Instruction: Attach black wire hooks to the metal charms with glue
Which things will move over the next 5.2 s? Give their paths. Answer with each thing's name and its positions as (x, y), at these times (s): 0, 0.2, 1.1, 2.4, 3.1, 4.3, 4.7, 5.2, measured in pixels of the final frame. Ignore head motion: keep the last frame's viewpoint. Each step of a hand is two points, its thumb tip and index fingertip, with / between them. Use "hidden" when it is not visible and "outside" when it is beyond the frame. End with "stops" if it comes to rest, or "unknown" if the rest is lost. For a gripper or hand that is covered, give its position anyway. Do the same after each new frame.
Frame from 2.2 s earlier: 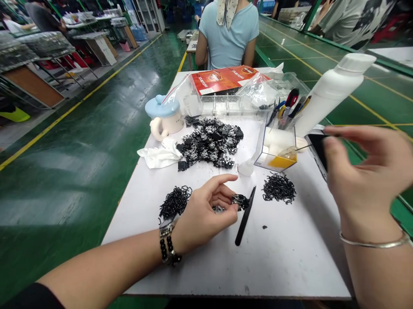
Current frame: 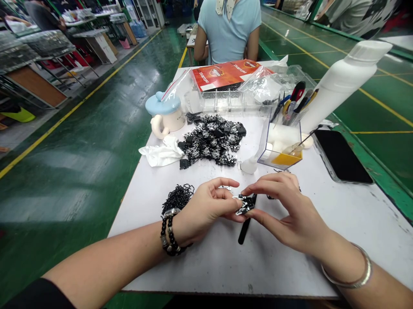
black and silver metal charm: (247, 203) (246, 203) (248, 202) (240, 195) (243, 199) (240, 194) stops
black tweezers: (247, 220) (247, 220) (247, 220) hidden (316, 209) (307, 210) (306, 214) (303, 211)
left hand: (248, 202)/(239, 187) (247, 202)/(239, 187) (248, 203)/(243, 188) (240, 201)/(236, 190) (243, 206)/(239, 194) (239, 202)/(234, 191) (243, 201)/(235, 191) (241, 202)/(232, 193)

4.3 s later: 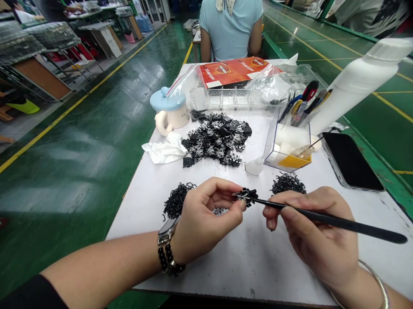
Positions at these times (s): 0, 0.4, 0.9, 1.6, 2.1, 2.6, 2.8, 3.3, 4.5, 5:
black and silver metal charm: (247, 197) (250, 199) (248, 199) (246, 196) (248, 198) (251, 206) (255, 213) (257, 210) outside outside
black tweezers: (323, 218) (321, 222) (317, 219) (315, 235) (263, 213) stops
left hand: (246, 205)/(241, 193) (250, 204)/(242, 193) (248, 205)/(239, 195) (244, 202)/(239, 192) (248, 201)/(240, 192) (254, 203)/(246, 195) (258, 211)/(245, 195) (257, 206)/(251, 195) outside outside
right hand: (285, 213)/(299, 208) (288, 218)/(301, 215) (286, 215)/(301, 212) (278, 211)/(276, 213) (265, 202)/(257, 208) (261, 219)/(260, 188) (261, 222)/(262, 196) (264, 217)/(264, 192) (235, 202)/(227, 201) (196, 185)/(193, 188)

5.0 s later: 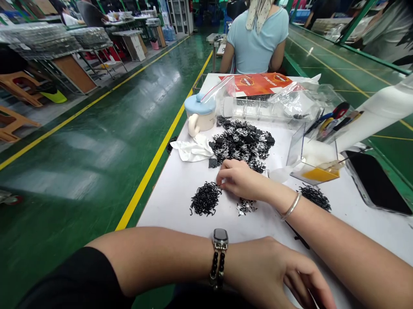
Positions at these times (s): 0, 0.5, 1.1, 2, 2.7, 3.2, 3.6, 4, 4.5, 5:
black and silver metal charm: (331, 308) (325, 307) (316, 236) (302, 209) (305, 215) (308, 222) (311, 225) (314, 231) (315, 240) (311, 224)
black wire hook: hidden (223, 192) (301, 199) hidden (317, 209) (312, 216) (314, 218) hidden hidden hidden
left hand: outside outside/(330, 308) (320, 250)/(312, 224) (304, 213)/(297, 197) (305, 216)/(307, 203) (309, 220)/(311, 210) (309, 227)/(312, 214) (307, 238)/(315, 217) (312, 247)/(315, 233) (306, 216)/(318, 214)
right hand: (223, 184)/(219, 187) (226, 189)/(229, 190) (307, 192)/(304, 203) (299, 194)/(295, 199) (324, 210)/(329, 212) (319, 218)/(321, 218) (317, 220)/(319, 215) (317, 225)/(315, 219) (321, 240)/(306, 235) (330, 217)/(310, 203)

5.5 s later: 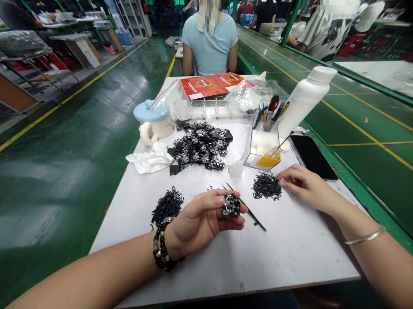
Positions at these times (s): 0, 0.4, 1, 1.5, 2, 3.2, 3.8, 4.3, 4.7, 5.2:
black and silver metal charm: (230, 205) (231, 205) (227, 200) (227, 196) (228, 196) (232, 195) (230, 195) (235, 198) (236, 205) (238, 212)
black wire hook: hidden (281, 184) (271, 185) (257, 186) (253, 191) (238, 197) (235, 197) hidden hidden hidden
left hand: (226, 199)/(239, 197) (225, 199)/(238, 197) (221, 194)/(234, 192) (220, 191)/(232, 189) (224, 192)/(233, 188) (231, 194)/(233, 189) (229, 193)/(234, 189) (232, 195)/(237, 194) (230, 216)/(248, 196) (229, 218)/(249, 208)
right hand: (279, 183)/(278, 181) (281, 184)/(286, 186) (269, 197)/(263, 191) (257, 188)/(253, 182) (251, 197)/(251, 187) (240, 199)/(240, 199) (245, 206)/(233, 198) (241, 206)/(234, 189) (241, 209)/(235, 202) (239, 215)/(237, 210)

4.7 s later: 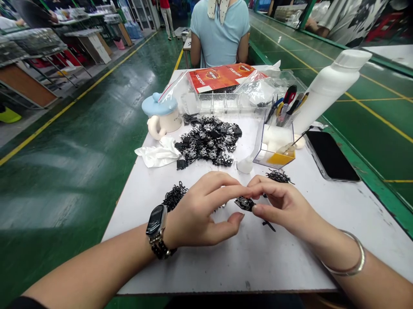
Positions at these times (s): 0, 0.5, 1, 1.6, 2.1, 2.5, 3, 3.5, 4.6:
black and silver metal charm: (245, 203) (247, 210) (244, 211) (247, 216) (246, 214) (245, 215) (248, 220) stops
small translucent glue bottle: (245, 166) (245, 166) (245, 166) (245, 166) (245, 166) (247, 164) (268, 168) (307, 192) (299, 199)
left hand: (238, 214)/(259, 194) (237, 216)/(259, 207) (239, 214)/(248, 210) (256, 226)/(244, 214) (244, 221)/(239, 209) (242, 222)/(239, 211) (247, 225)/(241, 217) stops
right hand: (250, 208)/(244, 200) (247, 213)/(245, 208) (247, 215)/(245, 207) (246, 210)/(255, 217) (252, 190)/(256, 189) (244, 166)/(253, 156) (257, 166)/(273, 169) (299, 189)/(295, 192) (285, 202)/(285, 199)

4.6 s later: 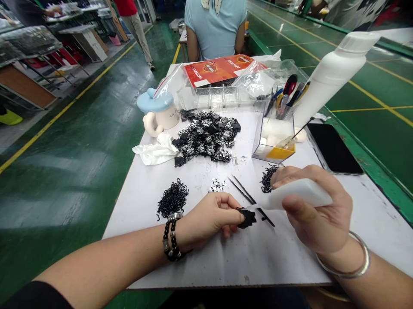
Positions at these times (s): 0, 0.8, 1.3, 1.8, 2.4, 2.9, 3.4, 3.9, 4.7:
thin dark applicator stick: (298, 132) (298, 132) (298, 132) (298, 132) (298, 132) (298, 132) (293, 128) (349, 139) (273, 186)
small translucent glue bottle: (296, 195) (297, 194) (308, 201) (297, 203) (264, 161) (243, 159) stops
right hand: (282, 198)/(282, 195) (283, 198)/(282, 194) (301, 203)/(291, 197) (284, 208)/(279, 198) (263, 162)/(277, 164) (277, 151)/(290, 151) (298, 134)/(300, 118) (357, 141)/(407, 117) (283, 177)/(300, 159)

